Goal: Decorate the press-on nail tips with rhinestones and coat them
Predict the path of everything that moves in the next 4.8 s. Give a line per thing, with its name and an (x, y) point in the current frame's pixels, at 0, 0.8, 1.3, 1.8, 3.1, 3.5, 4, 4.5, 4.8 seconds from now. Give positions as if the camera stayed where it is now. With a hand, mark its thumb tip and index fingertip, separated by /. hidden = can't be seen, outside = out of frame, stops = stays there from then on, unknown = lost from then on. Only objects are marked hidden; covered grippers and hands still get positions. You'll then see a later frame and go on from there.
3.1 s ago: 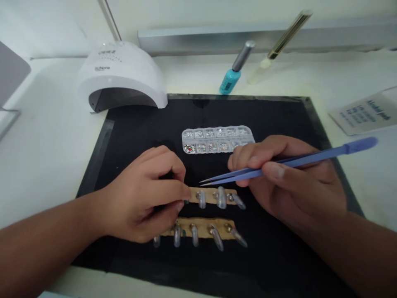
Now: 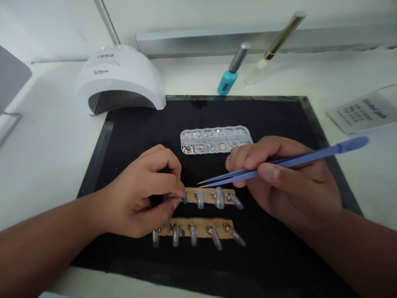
long blue-purple tweezers: (283, 165) (284, 165) (293, 167) hidden (268, 142) (263, 143) (261, 146) stops
left hand: (173, 194)/(183, 200) (172, 191)/(182, 196) (160, 156)/(162, 153) (187, 128)/(192, 128) (191, 132)/(198, 136) stops

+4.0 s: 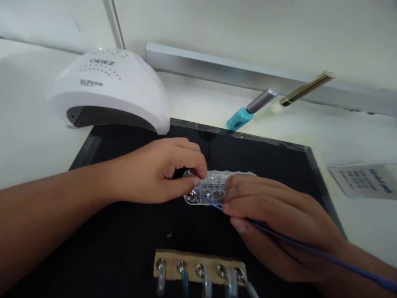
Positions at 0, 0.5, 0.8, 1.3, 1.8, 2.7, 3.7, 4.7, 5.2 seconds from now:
long blue-purple tweezers: (298, 244) (296, 248) (298, 246) (301, 224) hidden hidden hidden hidden hidden
left hand: (192, 176)/(202, 184) (194, 177)/(203, 184) (194, 177)/(202, 184) (194, 178)/(203, 184) (193, 168)/(196, 168) (146, 268)/(167, 292) (143, 292)/outside (146, 290)/outside (141, 246)/(153, 243)
right hand: (233, 217)/(225, 223) (232, 219)/(223, 225) (234, 218)/(227, 221) (249, 212)/(245, 216) unknown

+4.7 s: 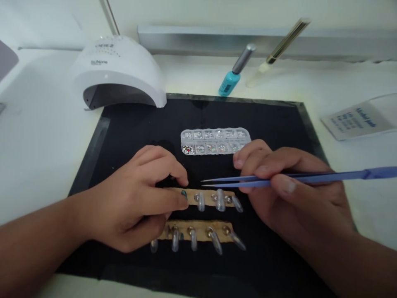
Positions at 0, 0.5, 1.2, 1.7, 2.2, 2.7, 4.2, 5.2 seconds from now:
long blue-purple tweezers: (300, 178) hidden (314, 117) (282, 131) (266, 148) (262, 147) hidden hidden
tiny silver rhinestone: hidden hidden hidden hidden hidden hidden (218, 206) (261, 221)
left hand: (162, 204)/(183, 209) (154, 169)/(162, 160) (192, 138)/(194, 136) (194, 142)/(195, 140) (195, 146)/(195, 142) (195, 139)/(195, 141) (196, 158)/(200, 152) (173, 189)/(189, 184)

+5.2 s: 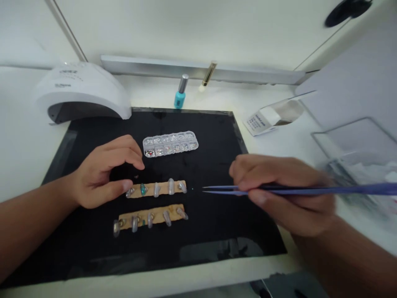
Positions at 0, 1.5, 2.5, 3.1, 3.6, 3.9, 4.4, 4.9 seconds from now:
long blue-purple tweezers: hidden (260, 192) (270, 190) (210, 173) (208, 179) (209, 180) stops
tiny silver rhinestone: (192, 189) (195, 184) (198, 180) (145, 175) (151, 175) (152, 176) (153, 177) hidden

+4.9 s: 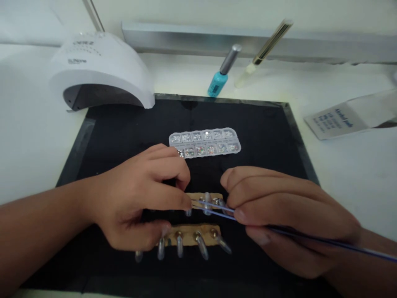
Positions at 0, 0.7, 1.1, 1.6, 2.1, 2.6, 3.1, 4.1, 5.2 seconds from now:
long blue-purple tweezers: (297, 233) (300, 223) (314, 175) hidden hidden (267, 128) (249, 135) (250, 145) (252, 147)
left hand: (167, 219)/(189, 215) (168, 218)/(188, 212) (165, 211)/(185, 206) (162, 149)/(174, 143) (178, 126)/(191, 127) (181, 139)/(188, 141) (179, 139)/(186, 140) stops
right hand: (241, 221)/(237, 226) (258, 224)/(245, 223) (278, 182)/(264, 176) unknown

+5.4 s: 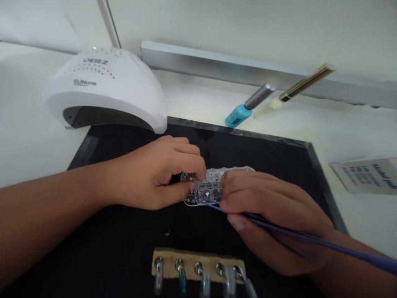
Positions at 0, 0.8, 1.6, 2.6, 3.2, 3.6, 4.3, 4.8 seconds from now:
left hand: (190, 182)/(199, 188) (191, 181)/(198, 187) (189, 183)/(198, 188) (189, 183)/(198, 187) (194, 192)/(198, 186) outside outside outside

